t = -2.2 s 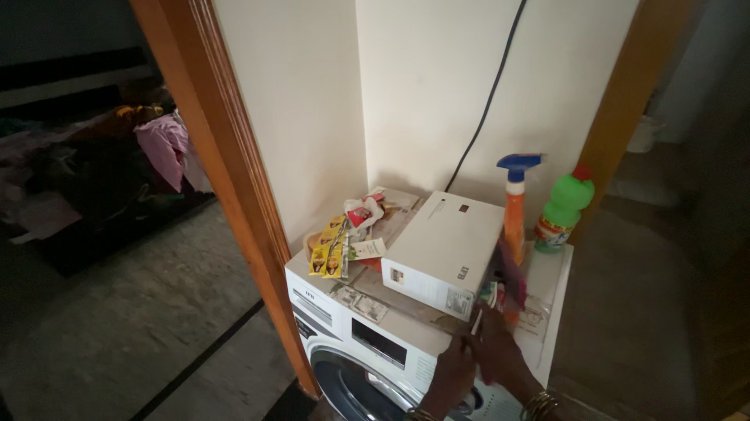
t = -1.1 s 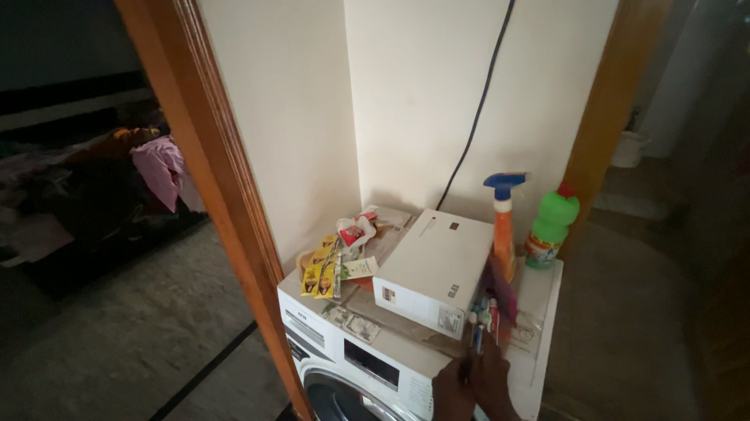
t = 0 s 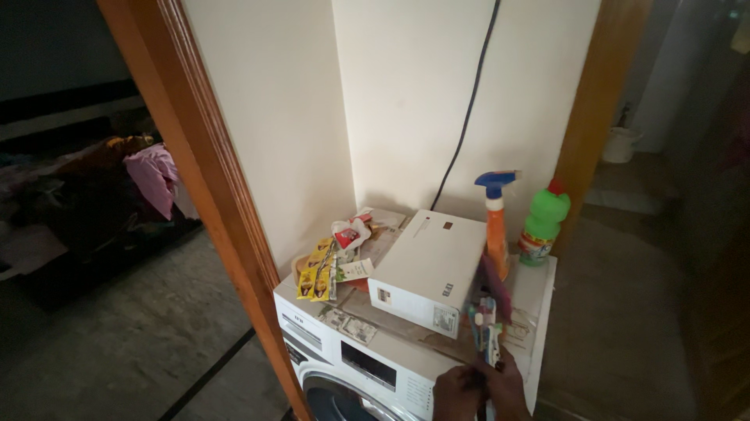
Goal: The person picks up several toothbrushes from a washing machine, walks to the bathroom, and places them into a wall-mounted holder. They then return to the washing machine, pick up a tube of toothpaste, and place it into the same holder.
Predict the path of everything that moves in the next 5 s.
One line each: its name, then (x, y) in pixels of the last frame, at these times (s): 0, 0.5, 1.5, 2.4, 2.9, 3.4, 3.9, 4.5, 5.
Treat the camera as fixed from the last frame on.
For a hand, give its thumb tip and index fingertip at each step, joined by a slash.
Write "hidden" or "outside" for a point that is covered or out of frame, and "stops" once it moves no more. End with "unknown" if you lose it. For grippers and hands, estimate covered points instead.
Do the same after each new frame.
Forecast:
bunch of toothbrushes: (487, 338) (495, 327) (472, 324) (480, 325) (500, 321) (511, 325) (543, 371) outside outside
navy and gold toothbrush: hidden hidden hidden hidden hidden (501, 330) (526, 367) outside outside
left hand: (486, 384)/(476, 374) (449, 364)/(470, 363) (474, 353)/(468, 341) (504, 353)/(488, 326) (524, 353)/(509, 337) (518, 362)/(511, 339) (536, 405)/(540, 389) outside outside
right hand: (478, 359)/(492, 344) (483, 353)/(499, 337) (470, 369)/(486, 327) (495, 361)/(492, 336) (511, 346)/(497, 329) (511, 378)/(517, 340) (527, 420)/(536, 396) outside outside

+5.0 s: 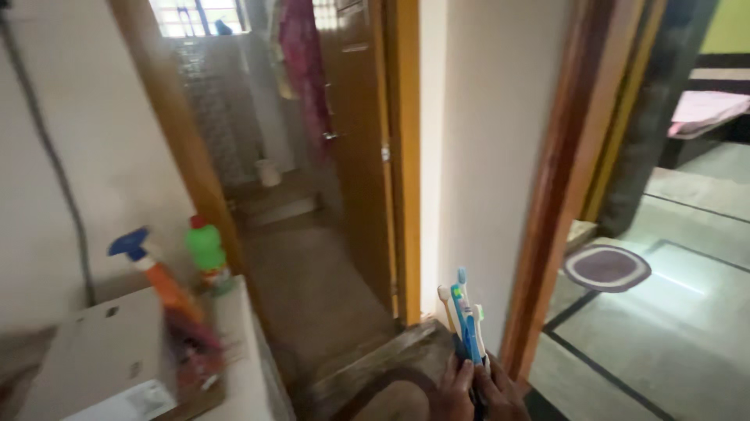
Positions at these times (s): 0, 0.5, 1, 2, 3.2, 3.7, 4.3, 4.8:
bunch of toothbrushes: (469, 331) (575, 336) (637, 309) outside outside (742, 184) (746, 170) (721, 148)
navy and gold toothbrush: (455, 336) (561, 344) (620, 315) (733, 270) outside (723, 182) (732, 168) (710, 147)
blue toothbrush with green bristles: hidden hidden hidden (749, 263) outside (731, 181) (739, 167) (715, 146)
white toothbrush with pink bristles: hidden hidden hidden hidden outside (739, 185) (745, 170) (720, 150)
left hand: (472, 361)/(464, 343) (583, 369)/(572, 348) (645, 335)/(638, 328) outside/(744, 273) outside/(749, 193) (728, 196)/(721, 193) (741, 178)/(732, 173) (709, 167)/(706, 164)
right hand: (479, 365)/(475, 347) (592, 373)/(586, 356) (642, 344)/(642, 332) (737, 297)/(736, 292) outside (734, 194)/(731, 196) (742, 180)/(738, 182) (718, 148)/(712, 149)

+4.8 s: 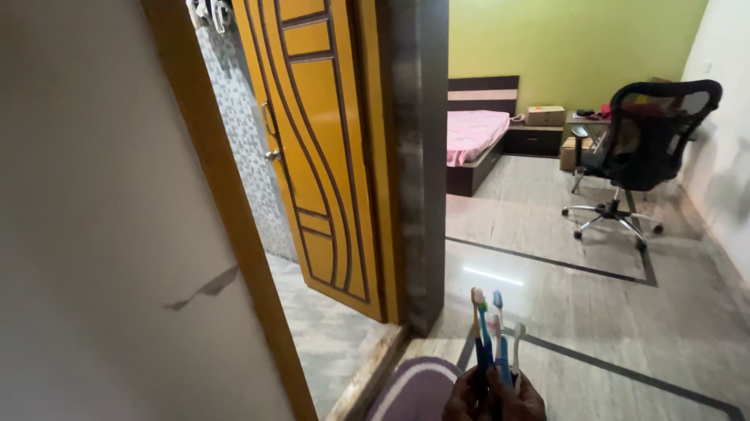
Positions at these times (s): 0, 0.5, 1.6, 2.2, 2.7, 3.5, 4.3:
bunch of toothbrushes: (498, 347) (457, 299) (380, 213) (343, 204) (327, 189) (316, 184) (264, 175)
navy and gold toothbrush: (479, 344) (442, 298) (370, 213) (334, 204) (318, 191) (307, 186) (255, 176)
blue toothbrush with green bristles: (486, 340) (448, 293) (374, 212) (338, 203) (322, 189) (310, 183) (258, 173)
white toothbrush with pink bristles: (497, 353) (454, 302) (379, 217) (342, 207) (327, 192) (316, 186) (265, 177)
left hand: (489, 396)/(482, 373) (451, 333)/(443, 317) (380, 227)/(373, 220) (343, 216)/(338, 211) (329, 204)/(325, 198) (321, 195)/(315, 192) (268, 184)/(264, 181)
right hand: (493, 373)/(483, 364) (454, 318)/(456, 313) (381, 223)/(378, 222) (343, 213)/(342, 213) (326, 198)/(322, 200) (317, 191)/(314, 194) (265, 183)/(263, 186)

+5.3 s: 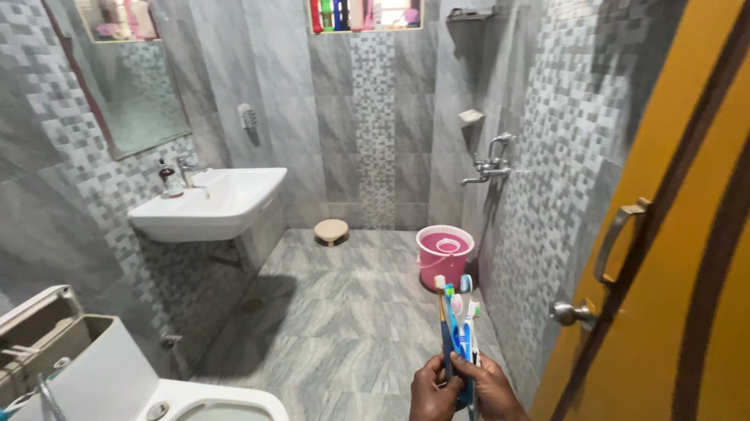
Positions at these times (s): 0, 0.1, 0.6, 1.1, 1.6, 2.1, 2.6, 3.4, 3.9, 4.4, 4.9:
bunch of toothbrushes: (464, 341) (458, 334) (399, 287) (368, 260) (376, 220) (366, 197) (344, 179) (346, 159) (336, 146) (318, 140) (312, 126)
navy and gold toothbrush: (445, 331) (440, 325) (384, 284) (355, 258) (364, 218) (356, 197) (335, 180) (339, 161) (329, 153) (311, 149) (304, 144)
blue toothbrush with green bristles: (455, 329) (448, 323) (391, 281) (361, 255) (369, 215) (360, 194) (339, 179) (342, 159) (333, 146) (315, 141) (310, 127)
white toothbrush with pink bristles: (463, 345) (458, 338) (397, 293) (367, 264) (375, 222) (365, 200) (342, 184) (345, 164) (336, 152) (318, 147) (311, 134)
left hand: (461, 376)/(459, 354) (455, 370)/(453, 350) (395, 313)/(395, 300) (364, 283)/(363, 273) (375, 235)/(371, 227) (366, 215)/(363, 209) (343, 197)/(341, 192) (347, 173)/(345, 171) (336, 161)/(335, 159) (318, 157)/(317, 155) (311, 152)/(309, 150)
right hand: (457, 356)/(448, 357) (451, 347)/(443, 350) (393, 299)/(389, 302) (365, 268)/(361, 273) (373, 224)/(368, 228) (362, 194)/(356, 199) (338, 174)/(334, 179) (341, 156)/(341, 159) (333, 144)/(330, 147) (315, 139)/(312, 141) (307, 124)/(306, 127)

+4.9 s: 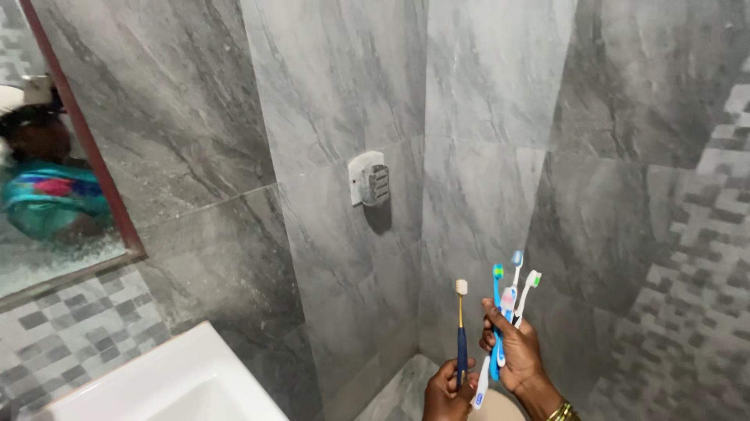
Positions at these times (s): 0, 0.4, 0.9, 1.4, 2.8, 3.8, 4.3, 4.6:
bunch of toothbrushes: (509, 316) (490, 266) (443, 215) (406, 185) (381, 141) (379, 159) (382, 158) (400, 153)
navy and gold toothbrush: (462, 336) (454, 310) (427, 253) (393, 226) (369, 165) (371, 189) stops
blue toothbrush with green bristles: (496, 319) (481, 272) (435, 217) (399, 189) (374, 143) (372, 163) (376, 161) (394, 159)
white toothbrush with pink bristles: (492, 350) (484, 293) (441, 235) (405, 203) (382, 151) (379, 168) (383, 168) (399, 170)
left hand: (475, 382)/(472, 366) (468, 345)/(466, 333) (434, 280)/(433, 272) (397, 250)/(397, 244) (373, 175)/(364, 163) stops
right hand: (489, 307)/(482, 306) (468, 267)/(464, 260) (424, 216)/(423, 214) (390, 188)/(389, 189) (369, 150)/(370, 149) (368, 170)/(369, 168) (372, 168)/(372, 167) (387, 152)/(387, 158)

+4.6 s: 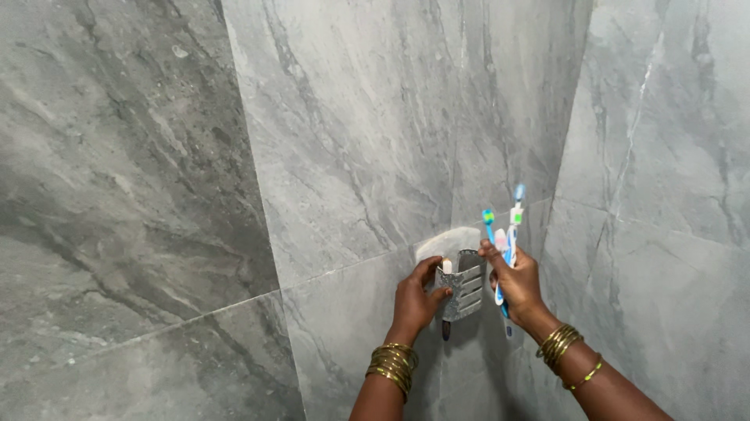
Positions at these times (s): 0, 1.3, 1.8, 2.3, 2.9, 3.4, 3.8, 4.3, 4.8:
bunch of toothbrushes: (510, 251) (549, 299) (547, 252) (540, 211) (500, 249) (482, 260) (482, 260) (526, 260) (543, 251)
blue toothbrush with green bristles: (496, 260) (495, 315) (505, 299) (493, 244) (462, 273) (458, 280) stops
white toothbrush with pink bristles: (504, 283) (531, 335) (545, 287) (534, 229) (498, 263) (491, 284) (492, 283) (513, 295) (515, 284)
left hand: (451, 291)/(440, 258) (493, 354)/(494, 353) (495, 337)/(492, 328) (471, 304)/(447, 283) (459, 306)/(441, 283) (460, 309)/(441, 284) (461, 309)/(443, 286) (512, 329)/(498, 311) (504, 324)/(505, 317)
right hand: (485, 246)/(482, 254) (525, 295)/(515, 289) (514, 265)/(510, 260) (502, 220)/(500, 208) (471, 261)/(469, 251) (459, 278)/(461, 269) (461, 280)/(461, 268) (512, 247)/(494, 249) (523, 247)/(513, 244)

